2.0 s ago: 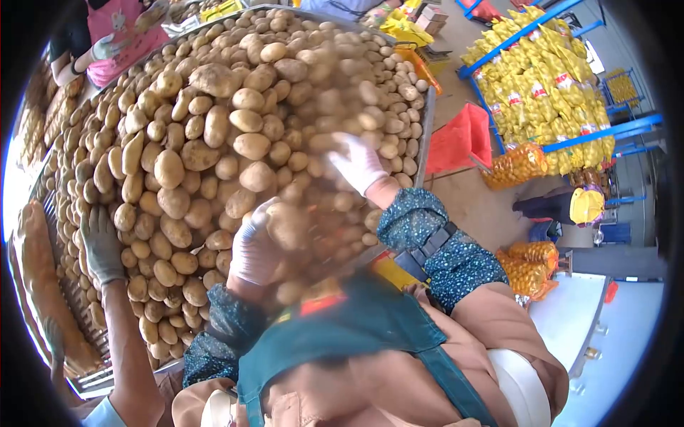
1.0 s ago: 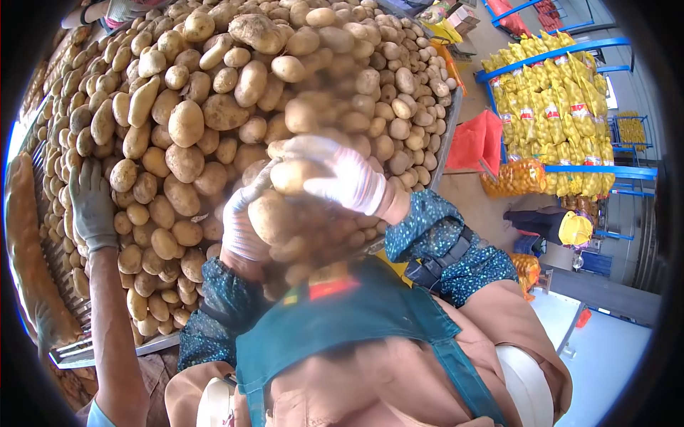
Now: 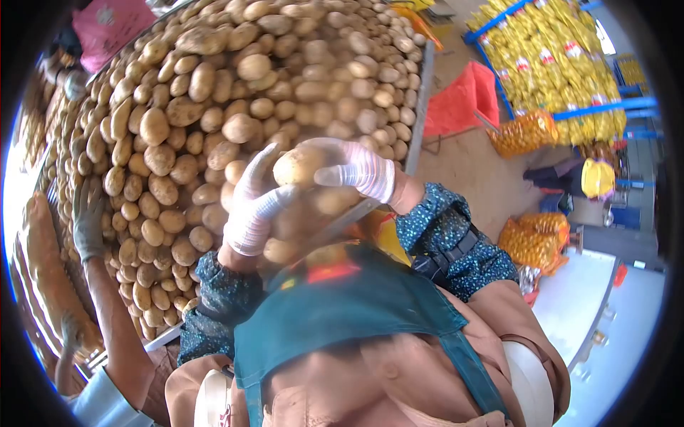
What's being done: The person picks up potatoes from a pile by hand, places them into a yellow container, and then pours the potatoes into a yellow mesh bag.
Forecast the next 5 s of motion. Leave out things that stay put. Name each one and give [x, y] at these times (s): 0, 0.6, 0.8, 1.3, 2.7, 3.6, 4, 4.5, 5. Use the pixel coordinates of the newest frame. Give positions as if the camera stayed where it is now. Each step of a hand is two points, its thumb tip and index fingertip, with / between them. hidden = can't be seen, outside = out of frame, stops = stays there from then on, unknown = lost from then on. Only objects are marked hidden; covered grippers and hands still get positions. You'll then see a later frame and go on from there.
large round potato: [289, 219] [407, 255] [421, 261] [445, 277] hidden hidden hidden hidden hidden
oval potato: [299, 167] [431, 221] [445, 236] [461, 265] hidden hidden hidden hidden hidden
smooth oval potato: [335, 197] [458, 241] [476, 262] [489, 298] hidden hidden hidden hidden hidden
round potato: hidden hidden hidden hidden hidden [151, 130] [206, 205] [211, 195] [359, 215]
brown potato: hidden hidden hidden hidden hidden [259, 114] [268, 118] [282, 123] [407, 237]
pale potato: hidden hidden hidden hidden hidden [246, 67] [246, 67] [259, 89] [401, 203]
left hand: [289, 189]/[282, 150] [425, 219]/[428, 207] [437, 227]/[441, 236] [465, 254]/[463, 260] [286, 243]/[285, 221] [156, 137]/[146, 118] [185, 181]/[205, 181] [179, 181]/[209, 169] [365, 213]/[365, 201]
right hand: [315, 179]/[298, 148] [480, 218]/[455, 210] [491, 253]/[475, 247] [501, 296]/[494, 287] outside [261, 96]/[255, 98] [253, 84]/[267, 57] [273, 71]/[250, 95] [420, 198]/[386, 199]

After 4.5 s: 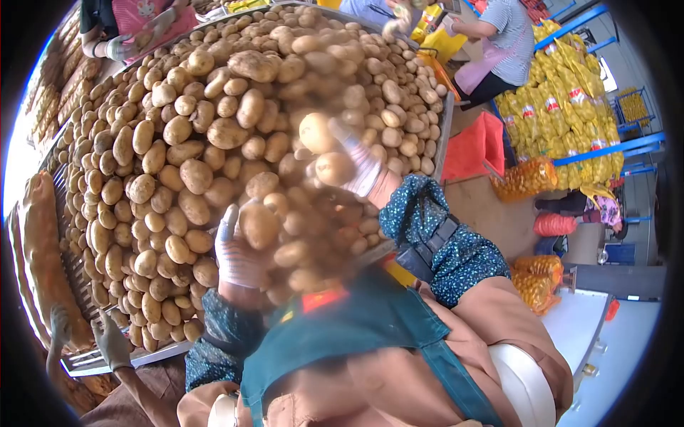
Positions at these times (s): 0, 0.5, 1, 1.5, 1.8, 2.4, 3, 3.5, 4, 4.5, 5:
round potato: [259, 225] [391, 257] [470, 306] hidden hidden hidden hidden hidden hidden hidden hidden
brown potato: [335, 168] [426, 277] [447, 315] hidden hidden hidden hidden hidden hidden hidden hidden
pale potato: [317, 132] [424, 248] [457, 304] hidden hidden hidden hidden hidden hidden hidden hidden
round potato: hidden hidden hidden hidden [315, 288] [301, 280] [252, 270] [268, 273] [285, 277] [303, 281] [429, 300]
speckled oval potato: hidden hidden hidden hidden hidden hidden [363, 219] [369, 235] [375, 253] [433, 291] [471, 336]
brown oval potato: hidden hidden hidden hidden hidden hidden hidden hidden [354, 220] [429, 259] [480, 312]
pale round potato: hidden hidden hidden hidden hidden hidden hidden hidden hidden [320, 240] [448, 288]
left hand: [229, 207]/[257, 199] [397, 256]/[395, 245] [474, 301]/[473, 302] [372, 286]/[366, 274] [313, 290]/[298, 274] [320, 290]/[297, 261] [231, 248]/[253, 246] [283, 240]/[258, 218] [282, 228]/[257, 215] [300, 243]/[319, 237] [448, 281]/[446, 282]
right hand: [335, 119]/[305, 134] [441, 244]/[410, 243] [459, 307]/[452, 306] [446, 283]/[444, 276] [387, 257]/[383, 243] [303, 264]/[288, 255] [358, 198]/[355, 199] [310, 230]/[313, 208] [375, 224]/[346, 228] [446, 265]/[420, 262] [488, 319]/[475, 313]

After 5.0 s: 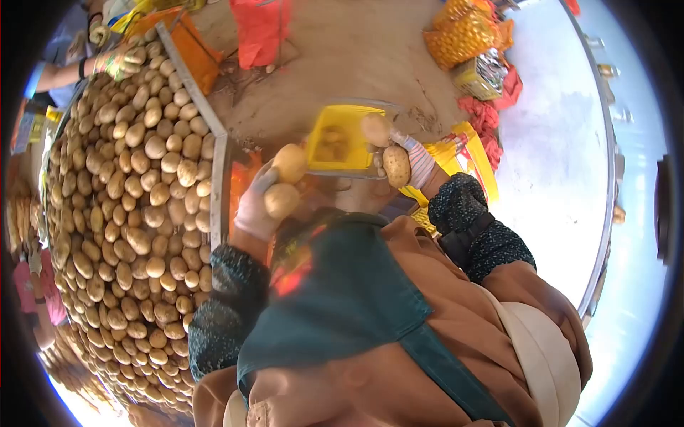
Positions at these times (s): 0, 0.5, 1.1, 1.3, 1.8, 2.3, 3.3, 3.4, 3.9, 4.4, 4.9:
pale round potato: [290, 163] [351, 158] [296, 182] [280, 204] [238, 243] [249, 229] hidden hidden hidden hidden hidden
small round potato: hidden hidden hidden hidden hidden hidden [140, 307] [138, 307] [131, 308] [140, 338] [157, 344]
oval potato: hidden hidden hidden hidden hidden hidden [116, 287] [116, 287] [112, 294] [122, 325] [141, 332]
long potato: hidden hidden hidden hidden hidden hidden [132, 246] [132, 246] [134, 250] [119, 302] [135, 309]
left hand: [269, 165]/[286, 158] [363, 177]/[353, 136] [318, 195]/[282, 162] [300, 213]/[263, 187] [260, 240]/[221, 230] [264, 244]/[237, 228] [125, 310]/[127, 300] [119, 307]/[124, 302] [107, 300]/[113, 288] [119, 336]/[120, 307] [127, 339]/[129, 307]
right hand: [394, 129]/[374, 136] [362, 148]/[347, 146] [316, 184]/[301, 157] [294, 197]/[283, 182] [258, 221]/[241, 212] [258, 223]/[243, 209] [145, 247]/[139, 231] [137, 243]/[132, 223] [134, 255]/[125, 244] [112, 301]/[110, 293] [115, 300]/[119, 302]

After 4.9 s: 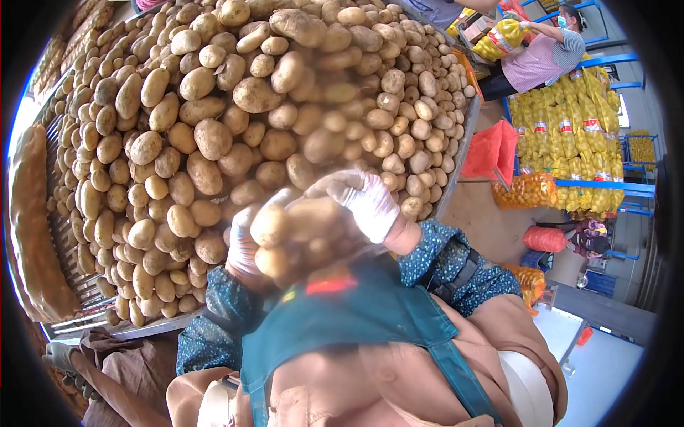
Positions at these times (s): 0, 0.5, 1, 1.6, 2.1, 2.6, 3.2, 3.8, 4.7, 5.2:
small round potato: [274, 260] [250, 279] [243, 273] [351, 289] [432, 305] hidden hidden hidden hidden hidden
oval potato: [270, 225] [234, 241] [224, 240] [354, 252] [446, 288] hidden hidden hidden hidden hidden
long potato: [314, 217] [272, 224] [257, 218] [382, 241] [447, 298] hidden hidden hidden hidden hidden
pair of potatoes: hidden hidden hidden [421, 244] [436, 314] hidden hidden hidden hidden hidden
pair of pale potatoes: hidden hidden hidden hidden hidden hidden hidden hidden [282, 212] [265, 229]
left hand: [238, 198]/[289, 191] [209, 225]/[249, 208] [198, 239]/[233, 204] [362, 259]/[358, 221] [455, 274]/[451, 287] [445, 292]/[438, 286] [357, 221]/[352, 208] [343, 137]/[345, 117] [256, 201]/[293, 184] [239, 209]/[270, 191]
right hand: [327, 187]/[315, 187] [317, 158]/[303, 138] [288, 178]/[313, 158] [432, 235]/[406, 222] [448, 306]/[438, 303] [447, 305]/[444, 299] [420, 194]/[418, 181] [387, 124]/[386, 115] [293, 131]/[309, 102] [284, 127]/[292, 116]

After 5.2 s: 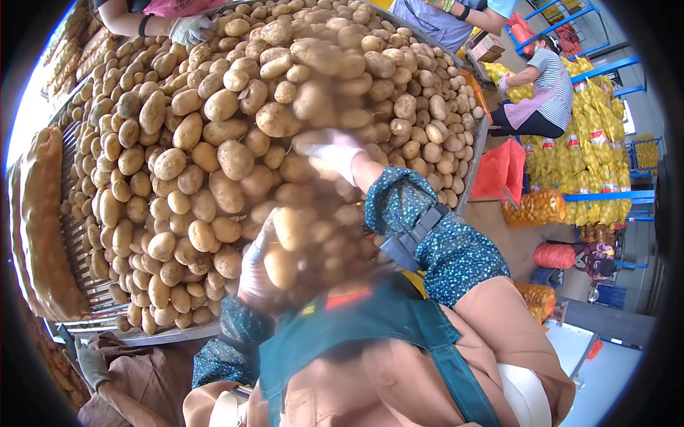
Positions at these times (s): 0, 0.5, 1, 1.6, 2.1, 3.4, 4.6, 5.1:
pair of pale potatoes: [286, 247] [348, 256] [454, 300] hidden hidden hidden hidden hidden
pair of potatoes: hidden [390, 218] [482, 319] hidden hidden hidden hidden hidden
large round potato: hidden hidden hidden hidden hidden [346, 231] [393, 275] [447, 315]
oval potato: hidden hidden hidden hidden hidden [400, 199] [413, 256] [456, 310]
left hand: [263, 227]/[291, 211] [346, 240]/[345, 214] [468, 284]/[463, 284] [431, 296]/[432, 286] [335, 204]/[337, 180] [336, 199]/[356, 201] [400, 241]/[410, 244] [460, 297]/[458, 304]
right hand: [303, 151]/[310, 141] [386, 222]/[388, 187] [492, 313]/[483, 304] [466, 321]/[461, 319] [430, 251]/[431, 240] [395, 220]/[398, 183] [454, 267]/[437, 257] [461, 326]/[459, 320]

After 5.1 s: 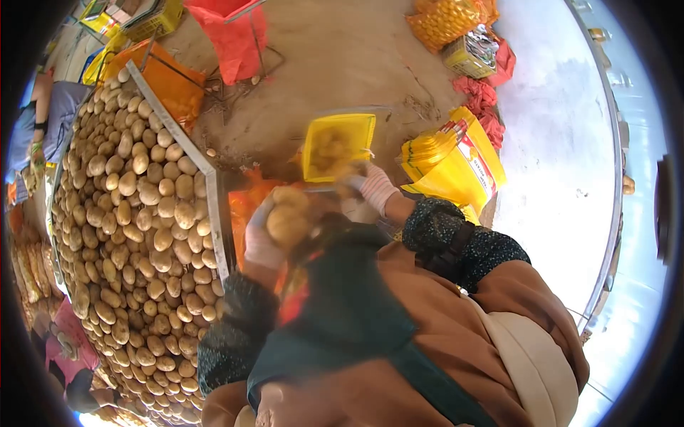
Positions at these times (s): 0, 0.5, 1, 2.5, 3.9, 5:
pale oval potato: hidden hidden hidden [184, 363] [161, 365] [217, 407]
left hand: [266, 196]/[285, 191] [283, 213]/[278, 204] [245, 304]/[234, 300] [221, 373]/[227, 379] [193, 389]/[190, 372] [220, 417]/[210, 398]
right hand: [340, 178]/[342, 164] [364, 183]/[363, 164] [358, 191]/[349, 180] [190, 357]/[177, 363] [171, 363]/[159, 370] [151, 347]/[147, 338]

